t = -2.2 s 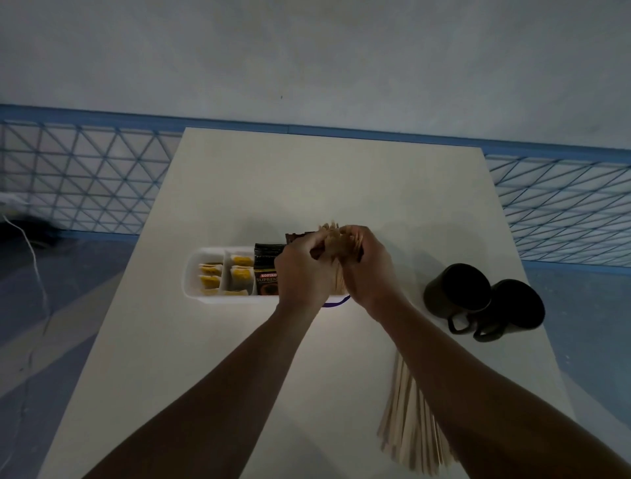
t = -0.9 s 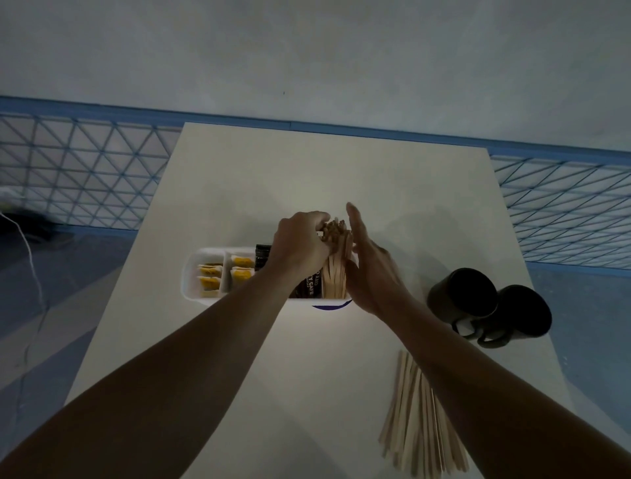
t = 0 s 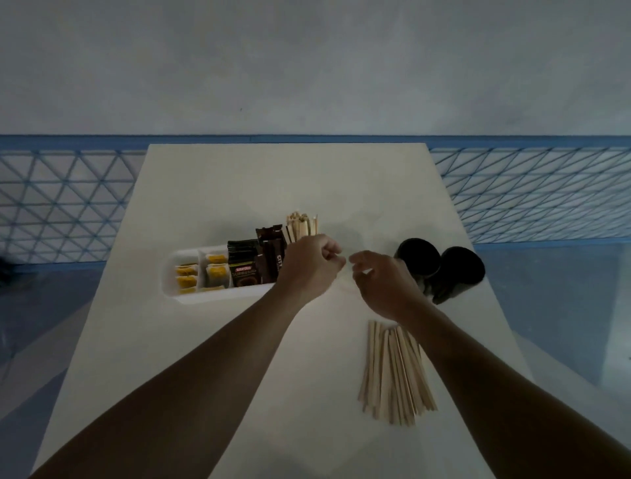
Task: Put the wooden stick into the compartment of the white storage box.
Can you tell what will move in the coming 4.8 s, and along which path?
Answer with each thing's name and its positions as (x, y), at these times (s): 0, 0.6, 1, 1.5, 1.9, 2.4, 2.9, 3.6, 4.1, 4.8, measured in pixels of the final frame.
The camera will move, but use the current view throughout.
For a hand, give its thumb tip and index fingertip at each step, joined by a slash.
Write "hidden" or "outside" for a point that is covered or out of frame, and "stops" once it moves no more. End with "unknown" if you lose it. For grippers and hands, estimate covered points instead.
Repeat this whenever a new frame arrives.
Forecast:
handful of wooden sticks: (377, 370) (377, 370) (386, 374) (385, 372) (383, 372) (379, 372) (371, 365) (356, 349) (334, 313) (293, 215)
handful of wooden sticks: (414, 370) (414, 370) (419, 372) (417, 375) (419, 373) (426, 367) (431, 361) (410, 343) (368, 297) (331, 210)
left hand: (344, 256)/(341, 250) (387, 351)/(374, 337) (415, 375)/(375, 335) (397, 361)/(375, 337) (382, 362)/(374, 352) (381, 363)/(372, 352) (380, 361)/(370, 352) (364, 353)/(357, 350) (335, 312)/(348, 311) (300, 221)/(308, 213)
right hand: (359, 270)/(349, 256) (432, 353)/(431, 338) (419, 362)/(422, 348) (414, 359)/(420, 374) (417, 366)/(422, 379) (425, 364)/(423, 364) (434, 366)/(422, 360) (412, 350)/(402, 350) (365, 299)/(354, 300) (328, 220)/(315, 219)

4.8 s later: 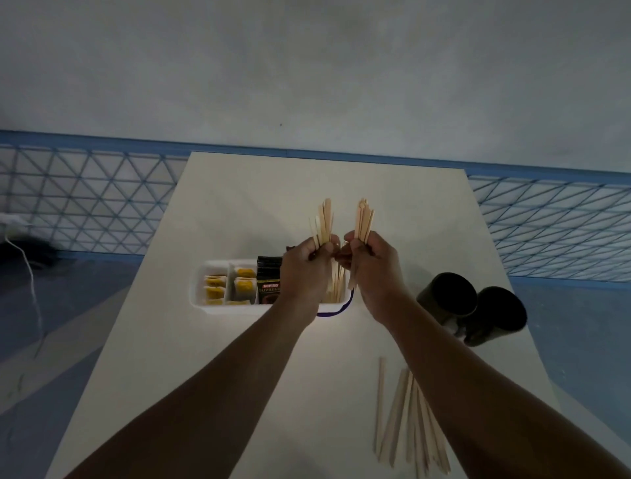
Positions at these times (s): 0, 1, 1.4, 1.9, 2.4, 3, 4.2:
handful of wooden sticks: (323, 237) (327, 259) hidden hidden hidden hidden hidden
handful of wooden sticks: (362, 235) (339, 260) hidden hidden hidden hidden hidden
small bunch of wooden sticks: (424, 425) (424, 425) (424, 425) (424, 425) (424, 425) (424, 425) (432, 405)
left hand: (330, 244)/(338, 236) (330, 256)/(330, 261) (321, 251)/(305, 231) (331, 239)/(323, 228) (330, 241)/(324, 230) (362, 286)/(358, 281) (408, 419)/(387, 376)
right hand: (358, 244)/(344, 242) (341, 261)/(343, 247) (342, 259)/(358, 221) (341, 262)/(335, 223) (350, 269)/(344, 221) (383, 310)/(369, 297) (445, 411)/(446, 405)

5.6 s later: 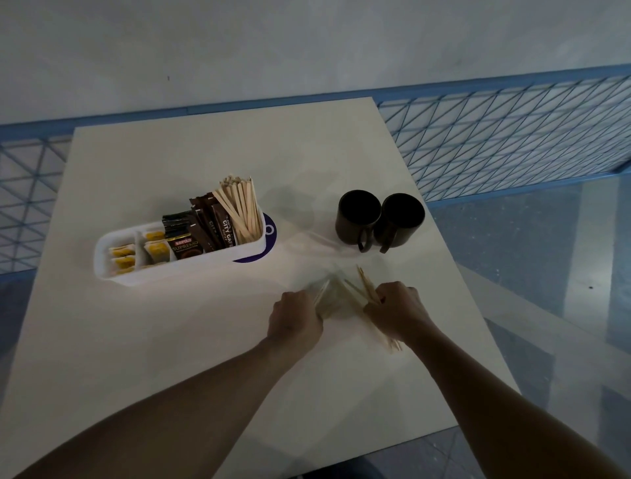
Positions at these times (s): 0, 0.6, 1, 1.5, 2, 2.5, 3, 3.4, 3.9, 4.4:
small bunch of wooden sticks: (317, 302) (316, 309) (317, 307) (315, 311) (308, 296) (312, 301) (313, 312) (305, 307) (259, 246) (189, 180)
small bunch of wooden sticks: (375, 304) (371, 299) (358, 302) (356, 302) (362, 293) (353, 297) (352, 298) (353, 291) (305, 247) (253, 171)
left hand: (312, 311)/(309, 306) (314, 318)/(305, 304) (314, 322)/(305, 311) (312, 322)/(308, 308) (315, 295)/(304, 298) (310, 319)/(300, 306) (306, 326)/(300, 313) (308, 316)/(300, 311) (268, 248)/(279, 258) (211, 183)/(224, 185)
right hand: (373, 307)/(375, 312) (359, 312)/(370, 304) (364, 318)/(366, 314) (357, 317)/(364, 311) (358, 303)/(367, 304) (367, 310)/(358, 309) (355, 303)/(354, 311) (359, 304)/(346, 301) (312, 267)/(297, 258) (266, 201)/(246, 192)

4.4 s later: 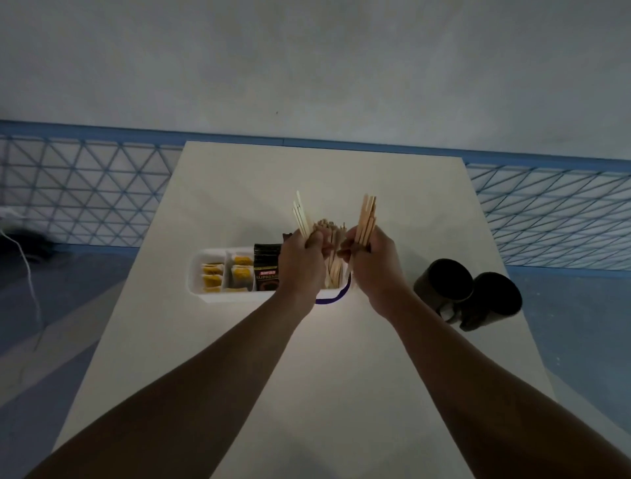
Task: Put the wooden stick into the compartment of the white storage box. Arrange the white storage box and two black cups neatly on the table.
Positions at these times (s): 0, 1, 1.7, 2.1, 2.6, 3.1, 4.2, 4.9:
small bunch of wooden sticks: (304, 227) (327, 240) hidden hidden hidden hidden hidden hidden
small bunch of wooden sticks: (364, 229) (342, 243) hidden hidden hidden hidden hidden hidden
left hand: (317, 230)/(329, 234) (318, 223)/(320, 215) (327, 240)/(314, 236) (326, 236)/(316, 225) (320, 238)/(321, 213) (324, 235)/(327, 220) (237, 262)/(203, 230) (234, 300)/(209, 271)
right hand: (363, 255)/(346, 243) (321, 266)/(341, 238) (325, 251)/(345, 220) (331, 252)/(350, 205) (338, 248)/(349, 202) (336, 257)/(329, 220) (313, 305)/(338, 264) (301, 298)/(331, 260)

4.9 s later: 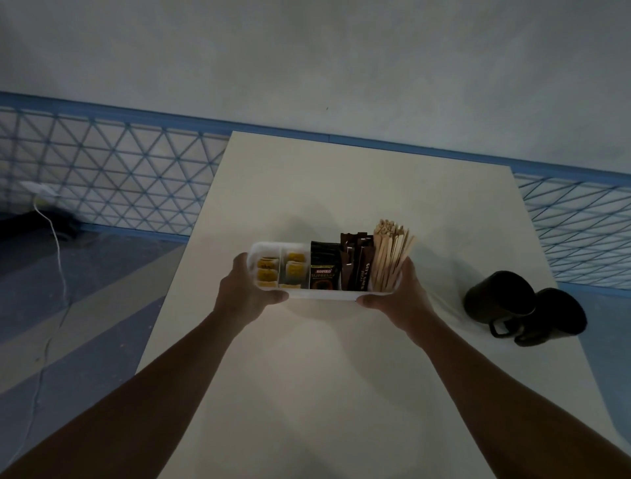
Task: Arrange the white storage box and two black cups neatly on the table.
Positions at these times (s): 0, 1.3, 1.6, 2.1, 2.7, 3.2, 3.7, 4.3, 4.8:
white storage box: (323, 274) (311, 168) (308, 159) (309, 161) (302, 161) stops
black cup: (500, 298) (500, 298) (500, 298) (500, 298) (500, 298) (500, 298) (500, 298) (507, 299) (484, 271)
black cup: (553, 316) (553, 316) (553, 316) (553, 316) (553, 316) (553, 316) (553, 316) (553, 315) (528, 293)
left hand: (292, 297)/(264, 265) (283, 174)/(270, 158) (282, 164)/(271, 150) (280, 166)/(263, 147) (309, 190)/(294, 177) (436, 261)/(425, 250) (517, 338)/(497, 322) (530, 326)/(533, 337) (495, 290)/(500, 303)
right hand: (357, 300)/(388, 263) (335, 182)/(362, 158) (330, 172)/(357, 150) (336, 178)/(362, 154) (366, 203)/(380, 189) (467, 265)/(469, 261) (553, 334)/(560, 361) (550, 334)/(541, 336) (548, 308)/(528, 313)

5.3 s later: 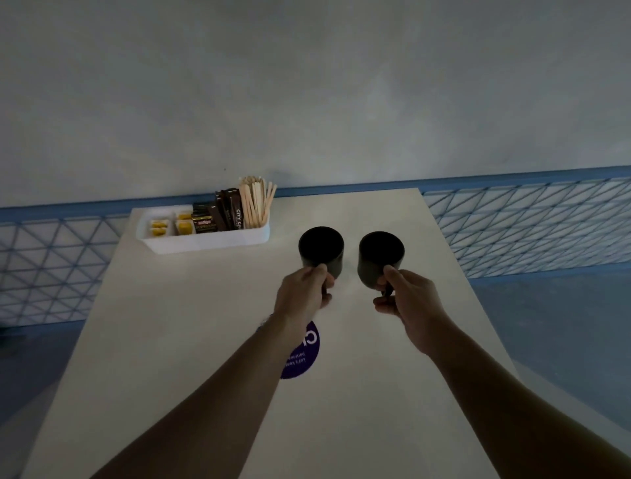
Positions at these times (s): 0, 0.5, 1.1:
black cup: (321, 251) (297, 210) (299, 209)
black cup: (381, 258) (349, 214) (343, 209)
left hand: (323, 266)/(333, 281) (300, 219)/(309, 228) (301, 218)/(309, 224)
right hand: (387, 269)/(377, 283) (354, 218)/(345, 229) (347, 213)/(340, 223)

